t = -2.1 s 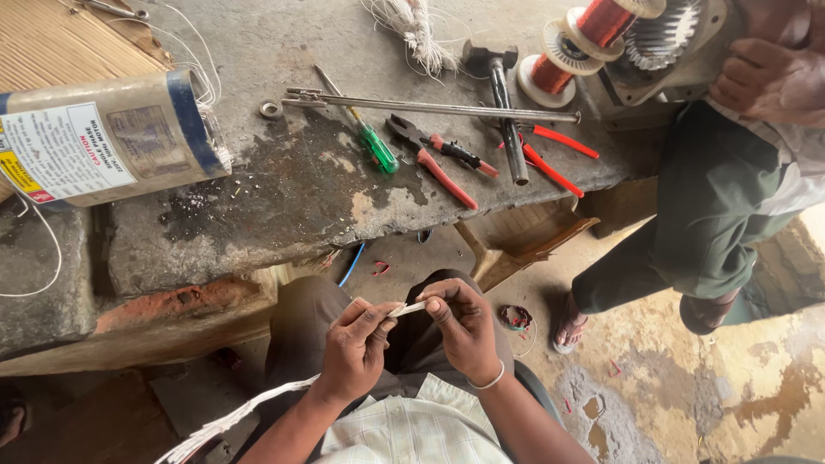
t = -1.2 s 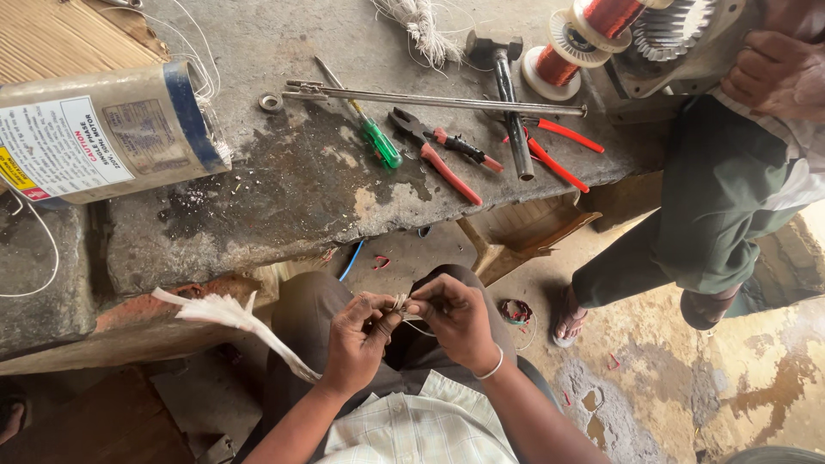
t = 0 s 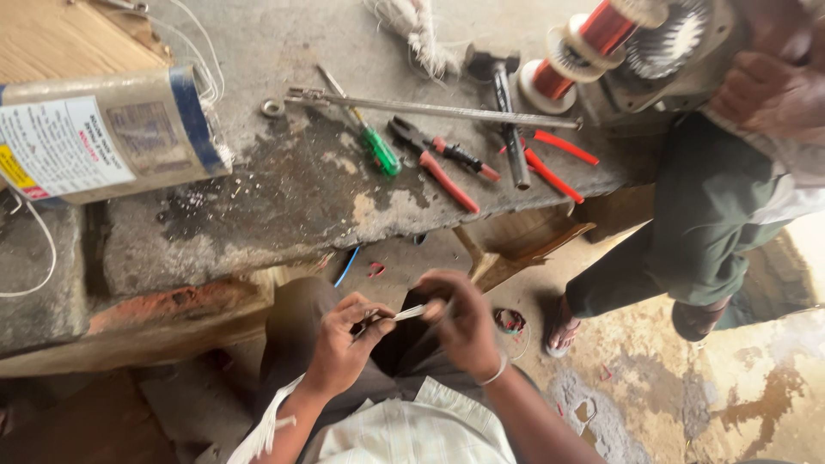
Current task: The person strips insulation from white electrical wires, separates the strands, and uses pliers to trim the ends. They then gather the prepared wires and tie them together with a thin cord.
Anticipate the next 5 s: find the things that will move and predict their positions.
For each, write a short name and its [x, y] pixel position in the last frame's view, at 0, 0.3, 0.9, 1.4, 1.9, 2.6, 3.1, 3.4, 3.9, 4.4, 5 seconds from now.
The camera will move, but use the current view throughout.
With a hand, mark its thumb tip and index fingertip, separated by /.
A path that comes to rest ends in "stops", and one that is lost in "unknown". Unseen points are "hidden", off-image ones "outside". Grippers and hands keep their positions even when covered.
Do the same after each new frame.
bundle of white wires: [286, 391] [270, 392] [289, 357] [308, 354] [311, 343] [330, 340] [354, 309] [332, 276] [332, 267] stops
pliers with pink and black taped handles: [438, 157] [437, 156] [483, 173] [463, 259] [472, 249] [489, 236] [502, 233] [467, 245] [452, 248] [463, 222] [446, 222]
left hand: [391, 324]/[394, 315] [381, 310]/[378, 312] [402, 296]/[388, 282] [428, 288]/[412, 272] [418, 279]/[399, 274] [415, 289]/[422, 306] [433, 259]/[436, 271] [417, 255]/[417, 276] [417, 251]/[420, 272] stops
right hand: [425, 304]/[428, 280] [433, 200]/[463, 144] [494, 192]/[498, 171] [441, 287]/[452, 258] [443, 275]/[455, 249] [450, 251]/[465, 236] [488, 268]/[493, 242] [482, 283]/[472, 253] [457, 277]/[446, 253] [470, 254]/[466, 229] [456, 243]/[448, 223]

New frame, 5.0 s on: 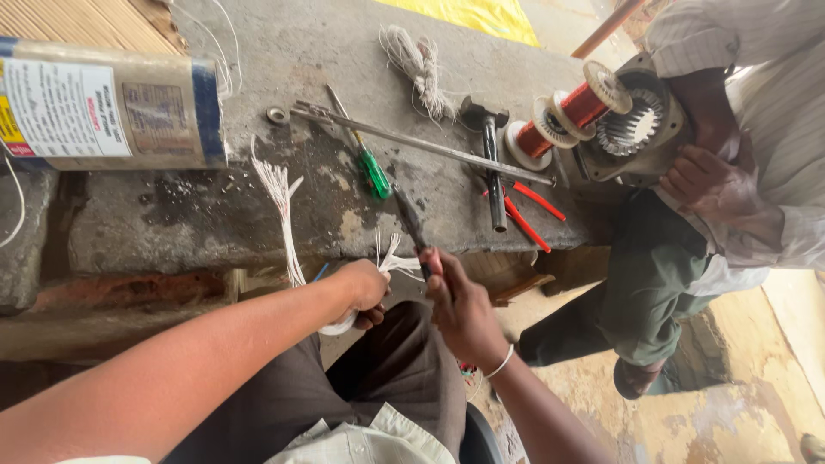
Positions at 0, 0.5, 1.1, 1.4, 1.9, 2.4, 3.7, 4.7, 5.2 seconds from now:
bundle of white wires: [297, 276] [296, 275] [298, 275] [298, 275] [297, 273] [280, 352] [236, 420] [233, 391] [232, 388]
pliers with pink and black taped handles: [424, 251] [433, 246] [418, 261] [421, 262] [428, 252] [430, 189] stops
left hand: [385, 279]/[389, 296] [385, 274]/[388, 294] [385, 278]/[386, 296] [389, 277]/[387, 298] [384, 275]/[384, 294] [381, 315]/[377, 327] [354, 362]/[349, 354] [335, 353]/[335, 348] [344, 346]/[344, 338]
right hand: [431, 273]/[425, 253] [438, 266]/[433, 251] [428, 274]/[420, 271] [429, 276]/[420, 270] [431, 269]/[424, 261] [434, 209]/[446, 186] [359, 357]/[367, 347] [352, 354]/[358, 343] [352, 352]/[358, 341]

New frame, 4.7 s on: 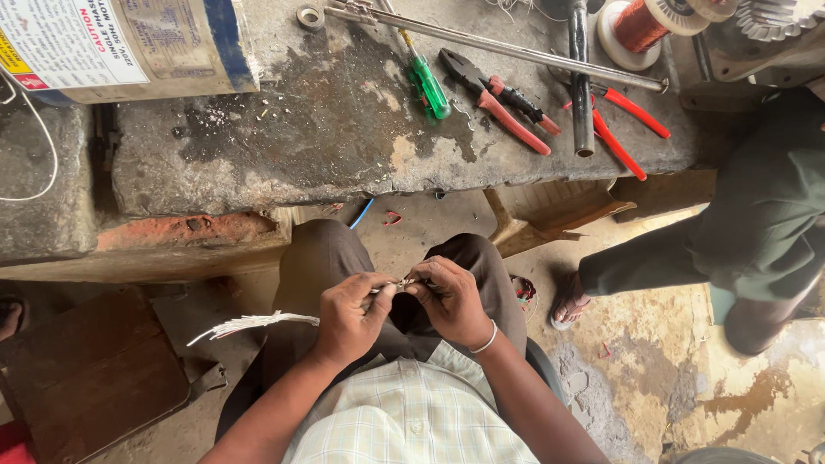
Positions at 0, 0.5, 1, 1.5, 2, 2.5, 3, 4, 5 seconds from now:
bundle of white wires: [297, 318] [295, 314] [295, 316] [298, 307] [303, 317] [284, 322] [290, 321] [297, 300] [343, 311]
left hand: [390, 285]/[390, 280] [399, 278]/[399, 270] [377, 269]/[375, 266] [376, 277]/[377, 261] [402, 276]/[394, 274] [398, 285]/[398, 274] [390, 286]/[389, 270] [397, 284]/[394, 273] [410, 283]/[404, 276]

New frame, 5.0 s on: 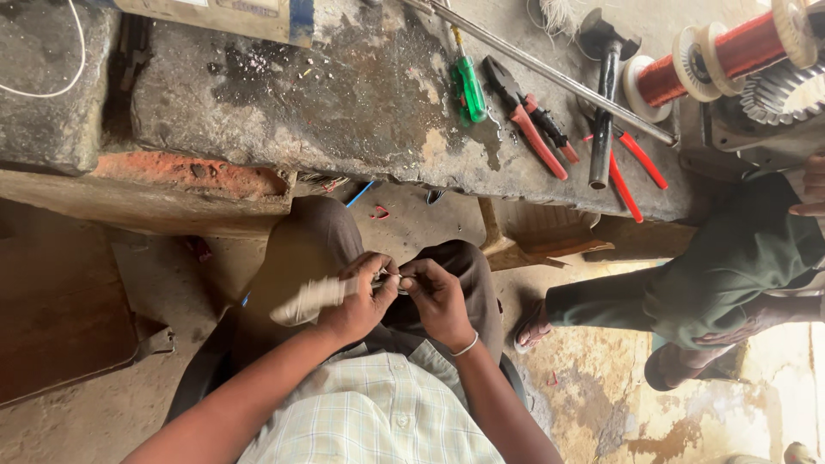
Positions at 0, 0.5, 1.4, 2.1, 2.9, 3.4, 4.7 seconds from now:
bundle of white wires: [322, 294] [299, 338] [296, 334] [273, 320] [262, 339] [250, 339] [377, 347]
left hand: [397, 278]/[391, 270] [392, 293]/[389, 273] [395, 292]/[393, 276] [372, 277]/[373, 277] [390, 285]/[389, 275] [364, 263]/[368, 265] [403, 269]/[403, 274]
right hand: [400, 283]/[401, 275] [406, 294]/[405, 279] [410, 282]/[410, 279] [412, 278]/[405, 267] [400, 291]/[400, 279] [394, 292]/[395, 285] [445, 298]/[470, 250]

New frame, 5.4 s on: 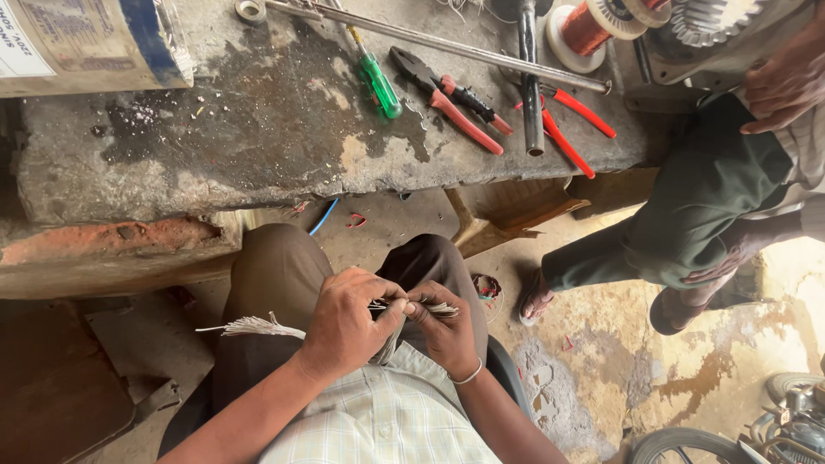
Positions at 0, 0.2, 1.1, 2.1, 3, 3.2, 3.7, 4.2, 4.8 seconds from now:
left hand: [407, 306]/[398, 302] [397, 299]/[392, 293] [394, 305]/[400, 286] [382, 286]/[382, 277] [375, 314]/[373, 311] [376, 317]/[373, 313] [378, 311]/[381, 302] [384, 309]/[386, 305] [395, 308]/[397, 303]
right hand: [406, 307]/[404, 302] [407, 309]/[406, 301] [409, 313]/[408, 307] [402, 295]/[399, 294] [377, 319]/[385, 314] [375, 324]/[385, 318] [389, 317]/[394, 310] [391, 318]/[393, 309] [406, 313]/[408, 307]

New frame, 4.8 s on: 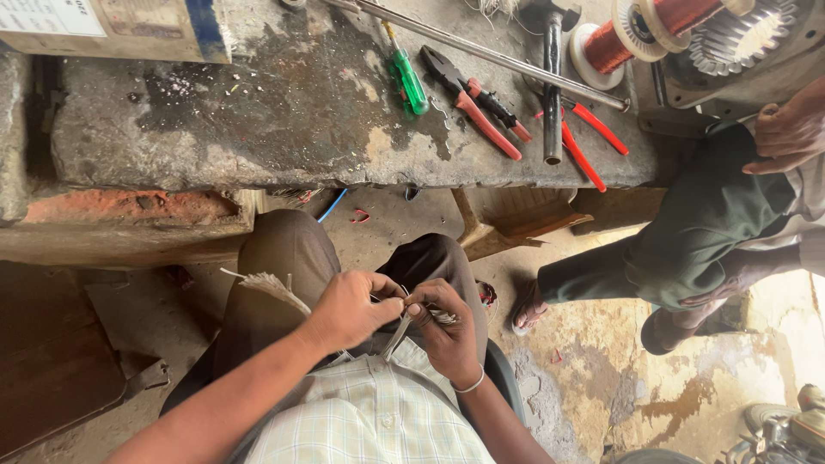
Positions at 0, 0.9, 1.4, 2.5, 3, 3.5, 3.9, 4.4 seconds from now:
bundle of white wires: [392, 344] [387, 332] [375, 344] [369, 345] [366, 344] [366, 349] [358, 348] [352, 352]
left hand: [397, 304]/[399, 299] [381, 342]/[383, 335] [397, 301]/[393, 291] [388, 313]/[394, 291] [375, 310]/[386, 304] [375, 331]/[382, 302] [373, 317]/[385, 311] [357, 326]/[375, 322]
right hand: [408, 309]/[410, 303] [418, 292]/[413, 288] [402, 300]/[395, 296] [394, 292]/[384, 297] [386, 292]/[377, 300] [393, 290]/[383, 294] [383, 298]/[374, 303] [369, 294]/[362, 303]

